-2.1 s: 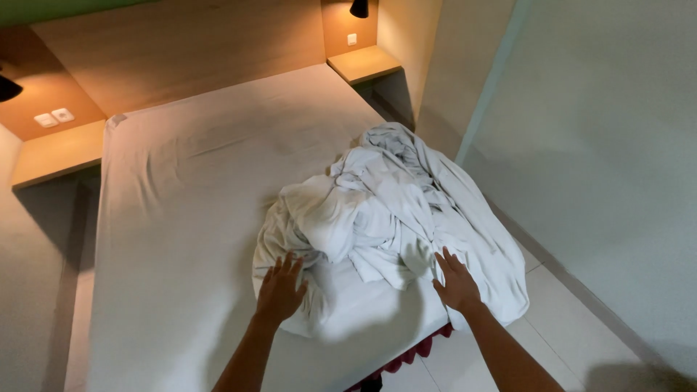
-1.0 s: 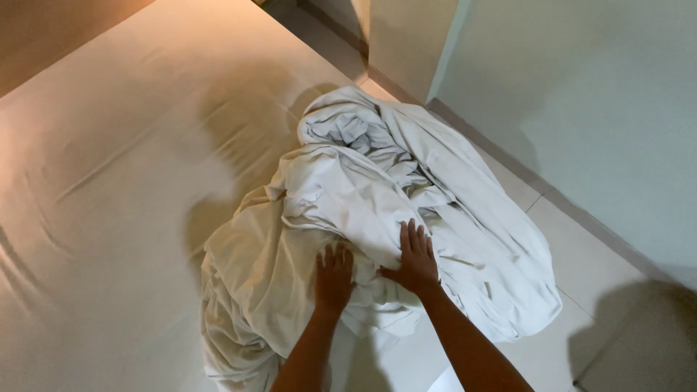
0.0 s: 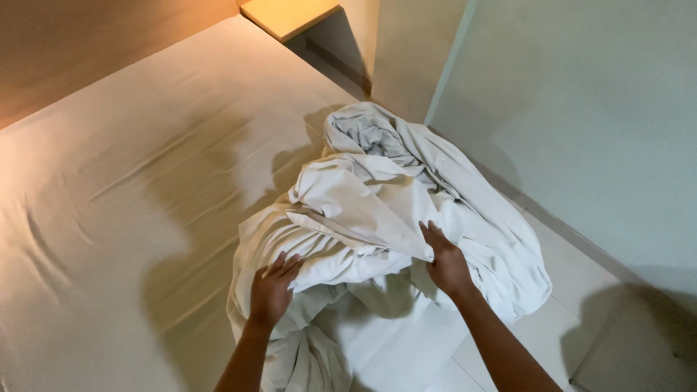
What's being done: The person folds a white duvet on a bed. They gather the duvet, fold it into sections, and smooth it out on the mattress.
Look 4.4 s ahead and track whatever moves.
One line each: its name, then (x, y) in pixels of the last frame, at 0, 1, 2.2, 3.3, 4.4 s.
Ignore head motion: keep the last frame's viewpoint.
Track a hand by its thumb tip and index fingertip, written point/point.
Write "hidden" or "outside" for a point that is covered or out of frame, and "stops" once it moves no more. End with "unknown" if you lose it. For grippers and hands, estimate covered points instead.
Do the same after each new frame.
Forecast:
white duvet: (387, 223) (376, 237) (375, 264) (404, 360) (430, 365)
left hand: (287, 286)/(301, 261) (322, 287)/(332, 268) (293, 321)/(318, 304) outside outside
right hand: (435, 262)/(421, 222) (351, 362)/(344, 291) (348, 380)/(334, 325) outside outside

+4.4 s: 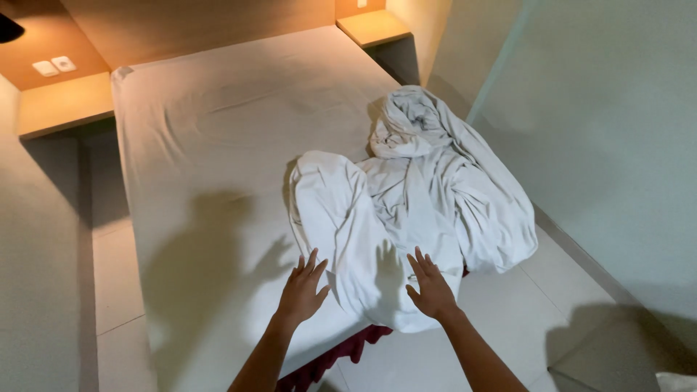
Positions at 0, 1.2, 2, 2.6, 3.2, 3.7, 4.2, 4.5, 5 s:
white duvet: (414, 207) (414, 207) (412, 165) (425, 169) (427, 175) (423, 199) (421, 195) (413, 187) (419, 190)
left hand: (328, 289)/(325, 261) (299, 239)/(295, 217) (310, 221)/(305, 202) (320, 224)/(316, 207) (341, 238)/(332, 199) (334, 236)/(343, 218) (355, 238)/(356, 210) (360, 246)/(344, 205) (341, 258)/(333, 228)
right hand: (407, 287)/(409, 254) (369, 237)/(380, 212) (339, 201)/(356, 169) (360, 218)/(352, 199) (376, 250)/(360, 213) (341, 269)/(370, 215) (375, 245)/(368, 217) (378, 249)/(371, 213) (388, 254)/(380, 216)

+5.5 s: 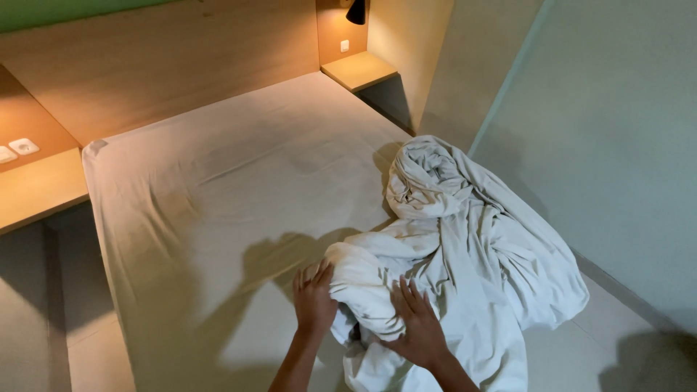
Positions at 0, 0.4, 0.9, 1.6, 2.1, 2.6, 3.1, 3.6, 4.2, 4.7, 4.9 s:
white duvet: (457, 267) (455, 268) (470, 277) (461, 280) (461, 277) (456, 267) (436, 277) (448, 278) (446, 273) (458, 292) (455, 288)
left hand: (322, 295)/(329, 265) (360, 318)/(366, 289) (380, 322)/(350, 293) (332, 299)/(343, 273) (349, 335)/(353, 299) (313, 319)/(315, 290) (326, 335)/(334, 310) (321, 333)/(307, 298) (315, 297)/(330, 281) (323, 327)/(322, 287) (317, 311)/(324, 282)
right hand: (381, 340)/(392, 281) (382, 325)/(379, 284) (396, 350)/(396, 303) (347, 349)/(371, 288) (381, 351)/(380, 308) (384, 352)/(386, 312) (351, 351)/(345, 303) (370, 353)/(362, 299) (317, 342)/(356, 291) (356, 343)/(362, 303) (357, 364)/(362, 313)

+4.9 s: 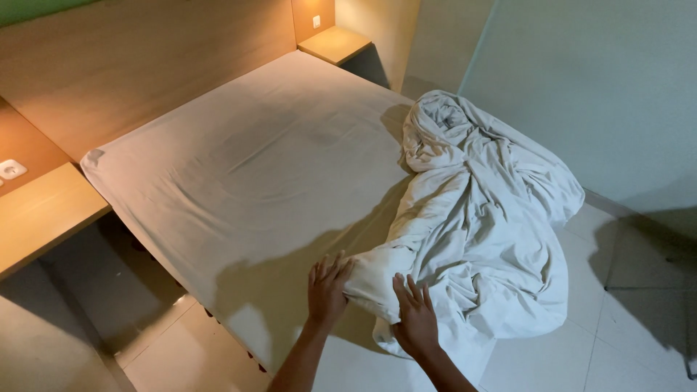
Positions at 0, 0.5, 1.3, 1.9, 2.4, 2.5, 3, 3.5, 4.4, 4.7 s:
white duvet: (479, 229) (456, 232) (418, 214) (387, 202) (338, 199) (338, 196) (303, 165) (298, 171) (306, 170) (295, 173)
left hand: (347, 288)/(348, 257) (313, 286)/(325, 269) (295, 266)/(284, 226) (227, 263)/(229, 253) (158, 275)/(157, 256) (155, 266)/(154, 248) (186, 222)/(152, 188) (163, 222)/(167, 211) (161, 222)/(166, 206) (174, 219)/(163, 200)
right hand: (403, 325)/(395, 276) (350, 296)/(362, 258) (308, 252)/(291, 234) (279, 241)/(272, 213) (261, 228)/(251, 198) (259, 226)/(247, 197) (204, 204)/(191, 185) (182, 207)/(175, 182) (251, 180)/(246, 165) (214, 185)/(202, 169)

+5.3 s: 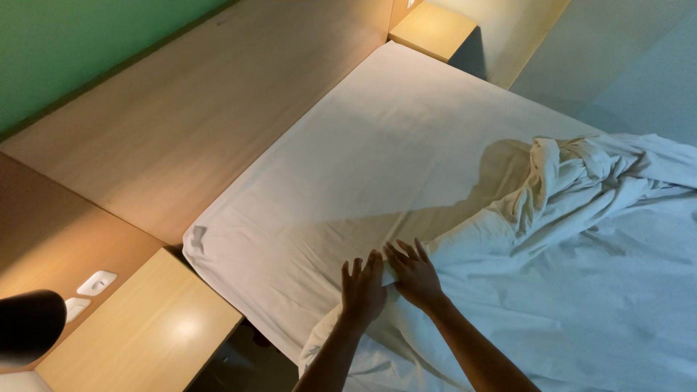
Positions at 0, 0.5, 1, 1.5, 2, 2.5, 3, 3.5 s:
white duvet: (539, 272) (543, 283) (499, 283) (507, 294) (526, 286) (487, 255) (407, 245) (417, 264)
left hand: (381, 287)/(378, 253) (362, 299)/(362, 273) (328, 307)/(323, 274) (354, 305)/(352, 279) (346, 317)/(343, 283) (303, 292)/(301, 257) (238, 267)/(232, 253) (243, 298)/(233, 283)
right hand: (398, 277)/(385, 249) (381, 295)/(381, 252) (389, 286)/(377, 253) (374, 299)/(360, 267) (415, 285)/(402, 256) (364, 250)/(353, 220) (295, 237)/(282, 205) (315, 278)/(314, 248)

